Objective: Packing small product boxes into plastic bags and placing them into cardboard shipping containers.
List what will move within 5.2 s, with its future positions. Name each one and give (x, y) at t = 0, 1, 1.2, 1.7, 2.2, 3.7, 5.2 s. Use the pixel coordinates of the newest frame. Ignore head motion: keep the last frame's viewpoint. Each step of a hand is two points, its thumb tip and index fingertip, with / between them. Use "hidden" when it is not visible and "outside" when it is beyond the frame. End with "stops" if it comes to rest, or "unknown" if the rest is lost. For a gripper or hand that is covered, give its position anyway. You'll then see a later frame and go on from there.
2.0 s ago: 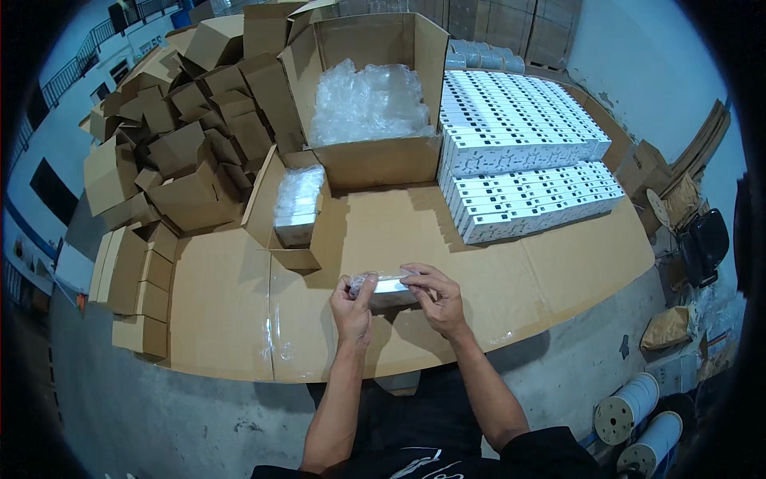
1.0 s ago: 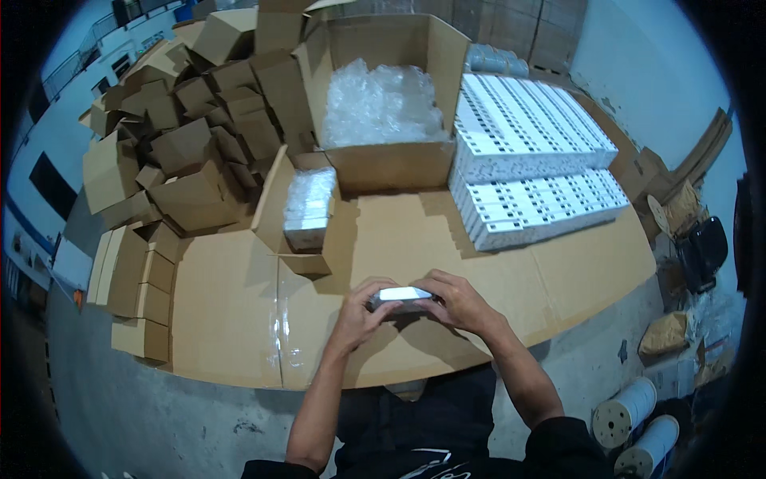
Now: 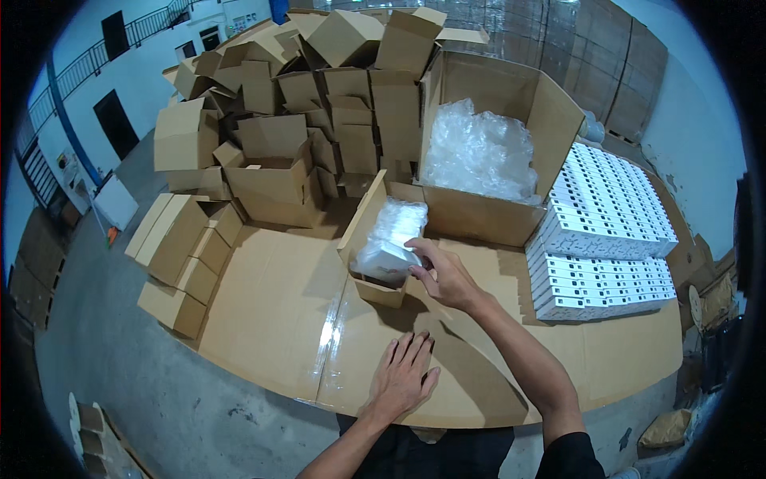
small white product box with red logo: hidden hidden hidden hidden (653, 246) (471, 320) (473, 310)
left hand: (436, 371)/(430, 340) (435, 370)/(426, 340) (430, 370)/(425, 340) (432, 370)/(429, 342) (429, 367)/(420, 341) (433, 307)/(445, 303) (492, 206)/(489, 193)
right hand: (416, 269)/(412, 252) (396, 271)/(399, 260) (423, 270)/(423, 237) (617, 232)/(626, 207) (642, 257)/(648, 233) (481, 330)/(481, 311) (482, 352)/(496, 327)

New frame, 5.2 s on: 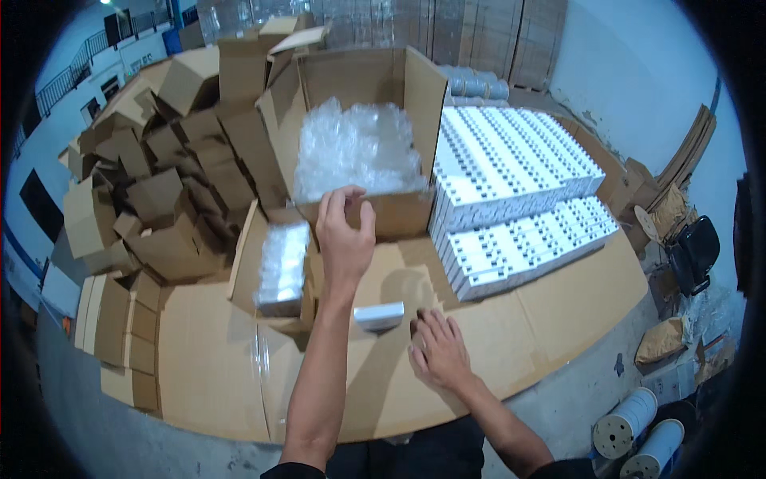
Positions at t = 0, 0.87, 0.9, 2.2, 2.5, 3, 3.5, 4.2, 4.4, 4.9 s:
clear plastic bag: hidden (363, 94) (357, 84) (391, 362) (391, 366) (387, 378) (390, 381) (387, 375) (388, 378) (389, 382)
left hand: (366, 208)/(360, 195) (351, 103)/(339, 99) (349, 102)/(338, 98) (361, 359)/(370, 361) (358, 365)/(365, 368) (353, 358)/(361, 361) (348, 359)/(353, 357) (375, 375)/(365, 359) (382, 378)/(376, 373) (386, 379)/(376, 371)
right hand: (414, 349)/(420, 321) (408, 347)/(414, 321) (407, 347)/(413, 322) (412, 349)/(404, 354) (419, 349)/(422, 360) (410, 350)/(408, 350) (418, 346)/(410, 349) (422, 351)/(416, 365) (428, 345)/(423, 354) (405, 354)/(401, 345)

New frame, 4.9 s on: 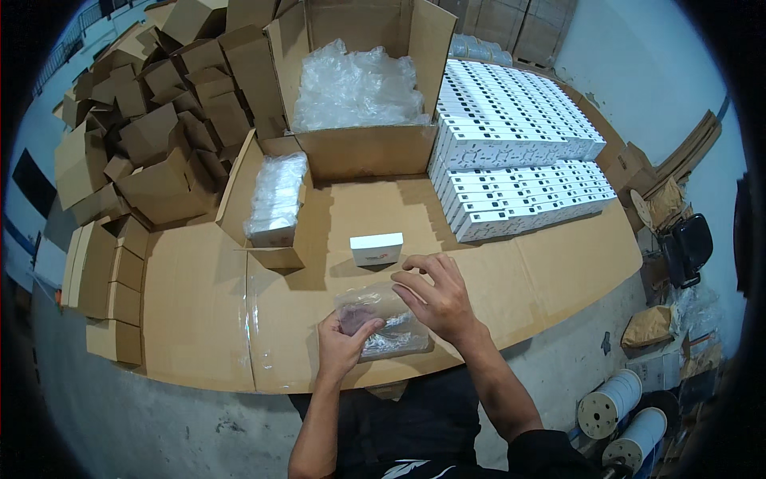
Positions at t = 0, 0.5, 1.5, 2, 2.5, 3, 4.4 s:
clear plastic bag: (384, 323) (384, 324) (383, 326) (383, 324) (391, 324) (380, 322) (379, 305)
left hand: (380, 321)/(370, 313) (380, 322)/(371, 311) (374, 312)/(374, 312) (387, 323)/(373, 304) (396, 339)/(370, 307) (390, 329)/(364, 312) (381, 326)/(364, 296)
right hand: (402, 290)/(399, 279) (401, 293)/(399, 283) (405, 302)/(405, 298) (399, 305)/(400, 294) (406, 326)/(374, 303) (382, 312)/(382, 296) (406, 246)/(416, 234)

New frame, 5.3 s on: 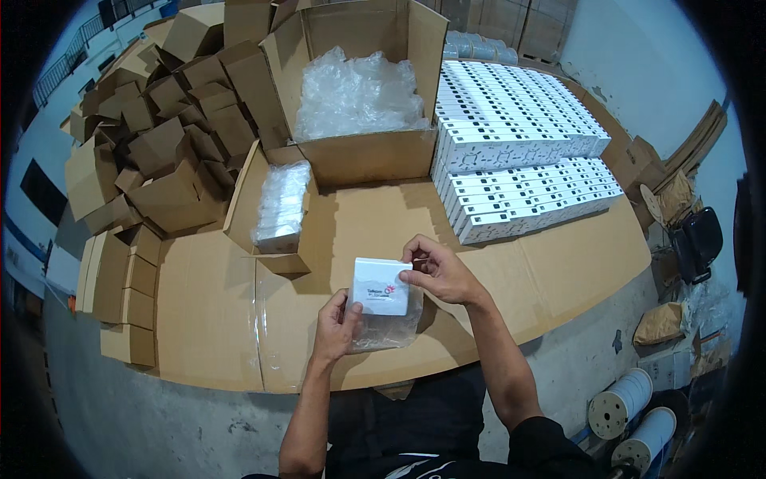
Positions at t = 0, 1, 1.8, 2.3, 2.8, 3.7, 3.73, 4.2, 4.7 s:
small white product box with red logo: (381, 287) (379, 300) (380, 295) (380, 295) (386, 298) (392, 296) (392, 296) (386, 297) (342, 229)
clear plastic bag: (384, 319) (381, 302) (380, 297) (380, 295) (382, 297) (385, 292) (385, 292) (385, 299) (341, 228)
left hand: (366, 305)/(365, 299) (344, 284)/(356, 279) (341, 287)/(356, 282) (366, 296)/(364, 288) (361, 287)/(359, 289) (376, 299)/(383, 287) (376, 299)/(381, 286) (381, 306)/(379, 287) (371, 332)/(360, 305)
right hand: (402, 277)/(407, 264) (406, 282)/(394, 273) (407, 283)/(395, 276) (395, 298)/(392, 280) (404, 289)/(404, 289) (401, 303)/(397, 284) (401, 303)/(397, 284) (403, 304)/(399, 287) (377, 237)/(374, 228)

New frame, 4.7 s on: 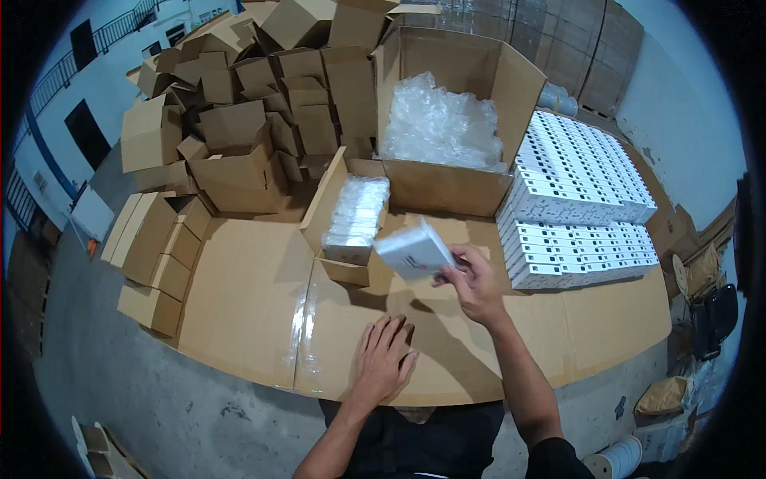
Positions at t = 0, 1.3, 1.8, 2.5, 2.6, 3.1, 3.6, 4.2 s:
small white product box with red logo: (414, 253) (335, 259) stops
clear plastic bag: (414, 251) (335, 259) stops
left hand: (413, 354)/(409, 326) (411, 354)/(409, 332) (402, 351)/(404, 331) (408, 345)/(405, 330) (404, 345)/(401, 329) (397, 344)/(393, 326) (405, 348)/(392, 328) (413, 340)/(399, 328)
right hand: (445, 267)/(443, 257) (359, 270)/(346, 255) (523, 238)/(526, 205) (626, 221)/(637, 201) (622, 226)/(636, 202) (628, 222)/(632, 200) (639, 228)/(646, 206) (643, 229)/(647, 218)

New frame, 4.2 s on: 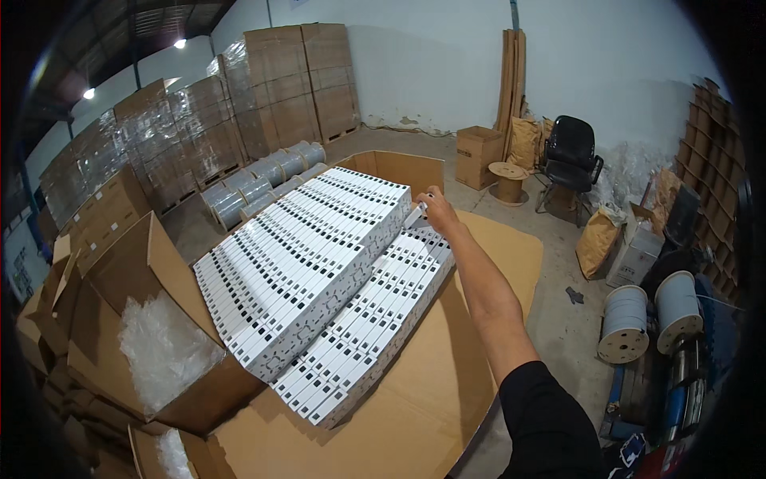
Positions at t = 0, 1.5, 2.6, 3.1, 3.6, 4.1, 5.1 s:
small white product box with red logo: (416, 214) (261, 471) outside stops
clear plastic bag: hidden hidden hidden (172, 326) (130, 330) outside outside
left hand: outside (266, 478)/(241, 461) (220, 465)/(213, 455) (188, 339)/(183, 329) (114, 334)/(119, 329) outside outside
right hand: (425, 212)/(419, 200) (291, 463)/(282, 443) (328, 473)/(313, 453) outside/(317, 461) (331, 474)/(317, 457) outside outside/(313, 473)

